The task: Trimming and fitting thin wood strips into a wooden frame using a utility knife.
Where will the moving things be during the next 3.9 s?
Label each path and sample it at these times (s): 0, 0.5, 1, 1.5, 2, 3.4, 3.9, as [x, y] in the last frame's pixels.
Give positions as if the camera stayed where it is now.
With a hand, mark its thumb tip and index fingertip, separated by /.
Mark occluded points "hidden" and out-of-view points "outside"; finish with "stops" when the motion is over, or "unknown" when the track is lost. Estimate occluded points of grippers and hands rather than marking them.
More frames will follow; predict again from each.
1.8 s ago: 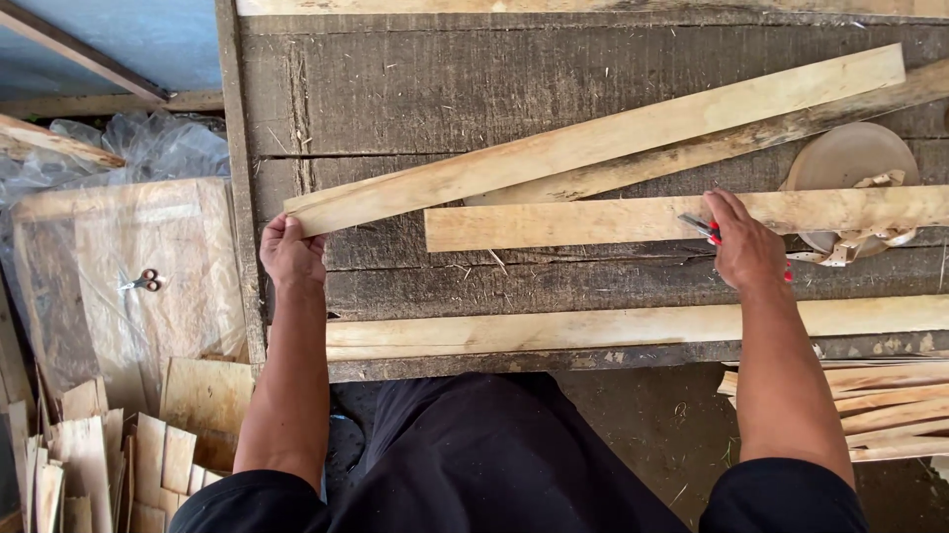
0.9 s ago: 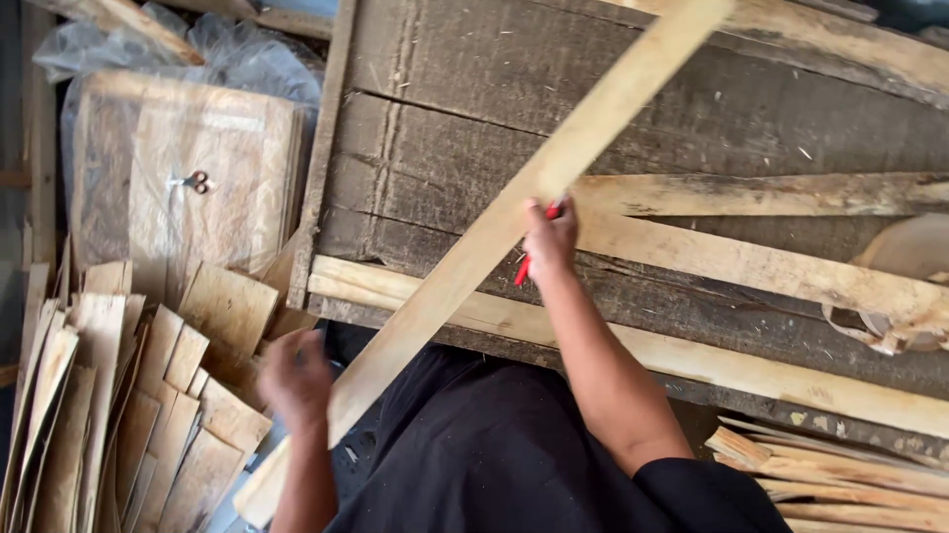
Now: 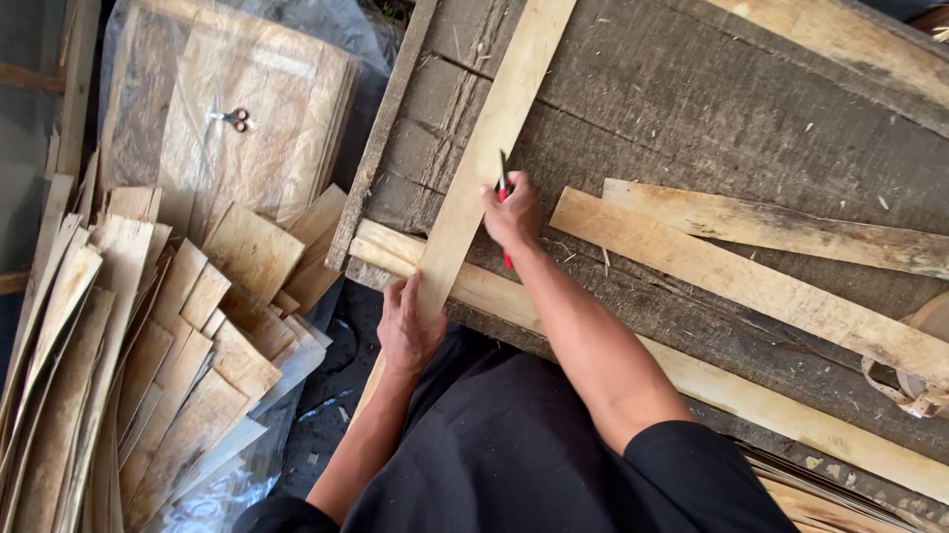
pale wood strip: [482, 170] [454, 211] [460, 202] [461, 198] [458, 199] [750, 303] [752, 319]
red utility knife: [504, 204] [479, 293] [540, 266] [566, 266] [548, 251] [577, 274] [577, 274]
left hand: [444, 312]/[416, 270] [448, 289]/[411, 262] [458, 264]/[418, 242] [455, 267]/[417, 244] [453, 268]/[417, 248] [574, 332]/[590, 306] [544, 331]/[553, 306]
right hand: [482, 189]/[504, 183] [488, 296]/[466, 273] [533, 272]/[545, 257] [562, 272]/[575, 256] [542, 259]/[554, 241] [686, 400]/[733, 408] [692, 384]/[740, 398]

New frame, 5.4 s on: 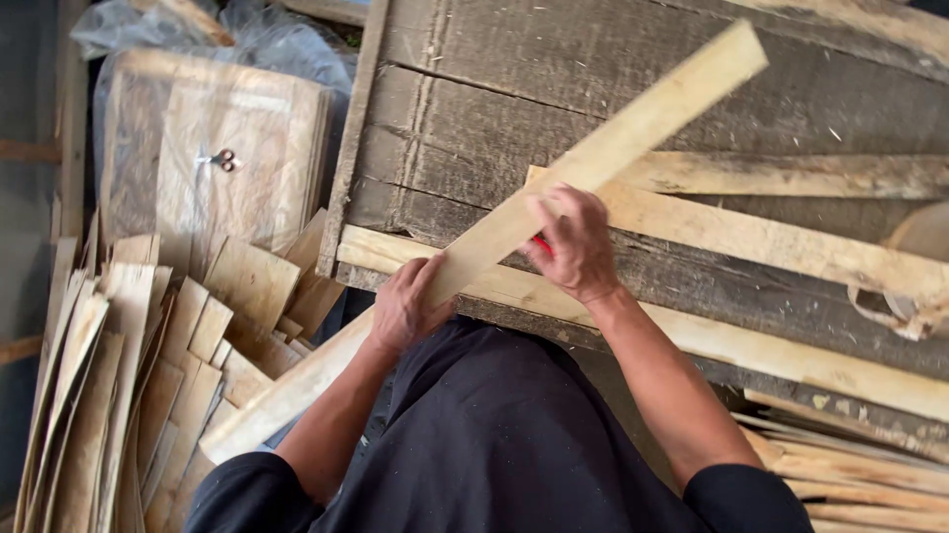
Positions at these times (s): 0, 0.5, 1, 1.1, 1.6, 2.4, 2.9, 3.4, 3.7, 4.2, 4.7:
pale wood strip: [489, 240] [398, 202] [375, 184] [375, 177] [375, 160] [373, 142] [378, 137] [384, 130] [386, 137] stops
red utility knife: [541, 244] [537, 229] [541, 236] [537, 240] [509, 271] outside outside outside outside stops
left hand: [450, 305]/[442, 252] [397, 280]/[366, 249] [396, 253]/[362, 219] [395, 251]/[360, 218] [389, 248]/[359, 214] [378, 244]/[356, 206] [377, 243]/[359, 204] [337, 234]/[337, 209] [391, 237]/[345, 195] [397, 234]/[354, 199] [394, 227]/[351, 203]
right hand: [510, 265]/[518, 209] [552, 243]/[573, 223] [549, 243]/[553, 233] [551, 249]/[552, 237] [521, 271]/[532, 277] outside outside outside outside stops

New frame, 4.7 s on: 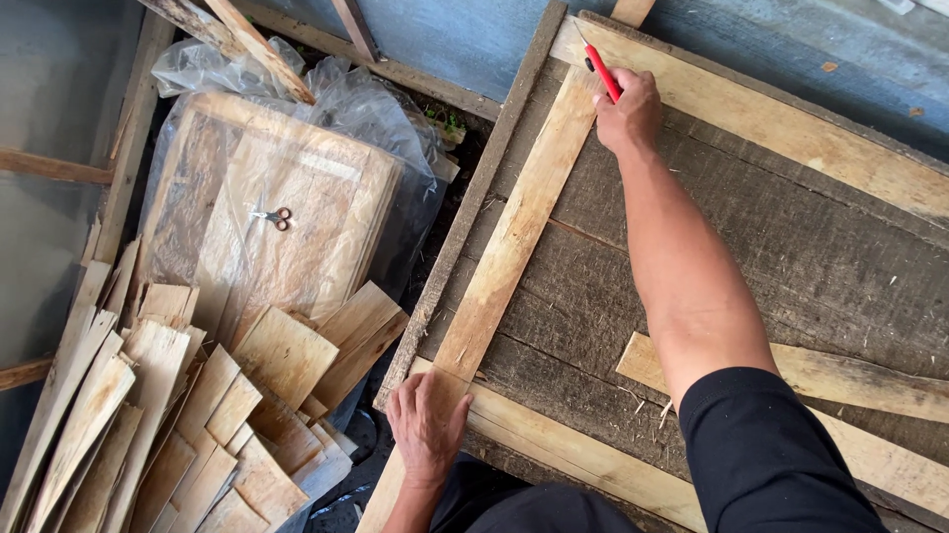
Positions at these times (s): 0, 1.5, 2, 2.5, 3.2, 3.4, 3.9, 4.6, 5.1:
pale wood strip: [486, 296] [466, 331] [461, 343] [458, 347] stops
red utility knife: [602, 73] [458, 356] [465, 400] [459, 383] [458, 388] [458, 385] [458, 384] [451, 383] [457, 392]
left hand: [469, 399]/[431, 367] [455, 400]/[439, 380] [459, 402]/[439, 381] [460, 399]/[439, 378] [459, 406]/[438, 386] stops
right hand: [596, 96]/[605, 76] [482, 365]/[459, 339] [491, 415]/[469, 388] [490, 392]/[460, 374] [489, 395]/[457, 380] [489, 392]/[459, 377] [489, 391]/[460, 377] [488, 391]/[449, 374] [494, 399]/[457, 382]

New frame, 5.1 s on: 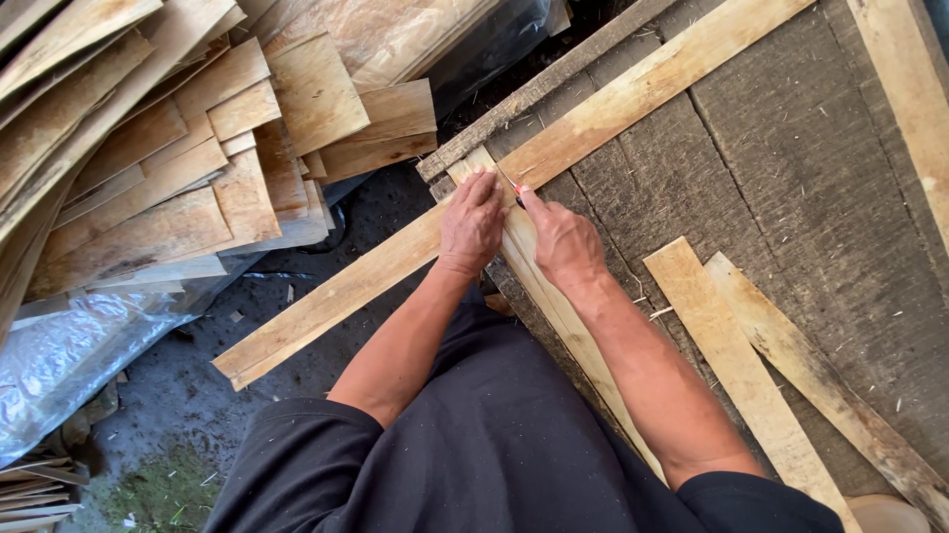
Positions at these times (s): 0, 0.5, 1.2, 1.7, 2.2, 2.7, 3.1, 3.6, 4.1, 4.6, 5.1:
red utility knife: [520, 194] [532, 202] [541, 222] [532, 199] [523, 196] [523, 197] [520, 195] [529, 204] [544, 215] [574, 242] [595, 288]
left hand: [504, 211]/[500, 184] [503, 209]/[498, 187] [502, 208]/[499, 187] [505, 208]/[499, 185] [502, 208]/[496, 183] [502, 207]/[496, 182] [500, 206]/[495, 180] [501, 203]/[496, 178] [501, 202]/[497, 178] [503, 198]/[501, 173] [503, 191]/[502, 167]
right hand: [549, 221]/[526, 185] [557, 230]/[535, 197] [566, 245]/[543, 214] [543, 207]/[529, 177] [539, 207]/[526, 176] [536, 207]/[523, 175] [537, 209]/[518, 172] [547, 213]/[527, 181] [544, 215]/[528, 186] [552, 227]/[537, 201] [568, 253]/[552, 218]

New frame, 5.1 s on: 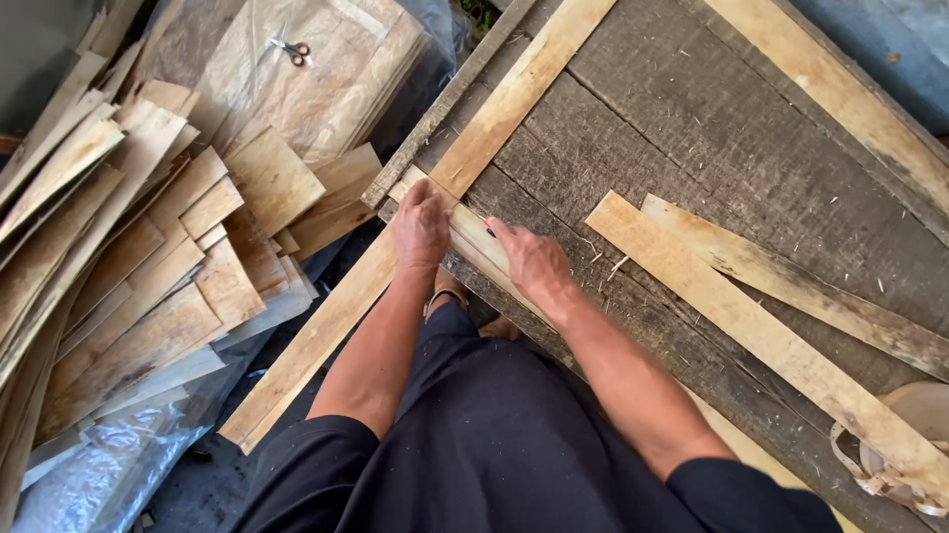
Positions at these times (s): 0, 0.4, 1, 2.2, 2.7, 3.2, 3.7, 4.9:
pale wood strip: [457, 170] [476, 169] [597, 217] [646, 222] [655, 233] [730, 190] [630, 122] [534, 69]
wood strip offcut: hidden hidden hidden hidden hidden [388, 303] [441, 303] [173, 234]
red utility knife: [488, 224] [585, 245] [616, 253] stops
left hand: [448, 215]/[440, 196] [462, 217]/[442, 195] [544, 279]/[539, 236] [592, 271]/[588, 269] [586, 261]/[574, 257] [559, 277]/[555, 254] [513, 239]/[504, 240] [432, 242]/[421, 181]
right hand: [521, 241]/[495, 218] [602, 271]/[581, 234] [604, 205]/[600, 211] [659, 220]/[646, 218] [650, 233]/[667, 230] [646, 217]/[657, 206] [539, 203]/[548, 201] [469, 155]/[504, 158]

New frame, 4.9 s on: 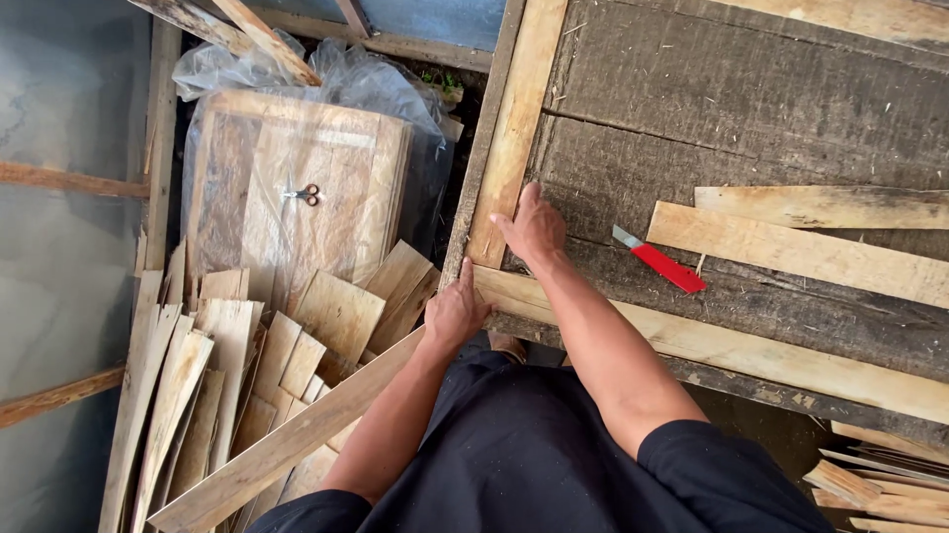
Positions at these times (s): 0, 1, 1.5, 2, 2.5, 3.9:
pale wood strip: [519, 111] [500, 116] stops
wood strip offcut: [297, 437] [344, 258] [939, 242] outside outside outside
long tan wood strip: [845, 261] [845, 261] [845, 261] [845, 261] outside [907, 57]
left hand: [495, 308]/[461, 257] [563, 347]/[590, 265] [613, 302]/[628, 283] [648, 269]/[664, 255] [660, 280]/[673, 275] [574, 77]/[568, 21]
right hand: [493, 215]/[526, 202] [554, 325]/[550, 328] [713, 382]/[714, 376] [934, 251]/[936, 251] outside [762, 91]/[771, 32]

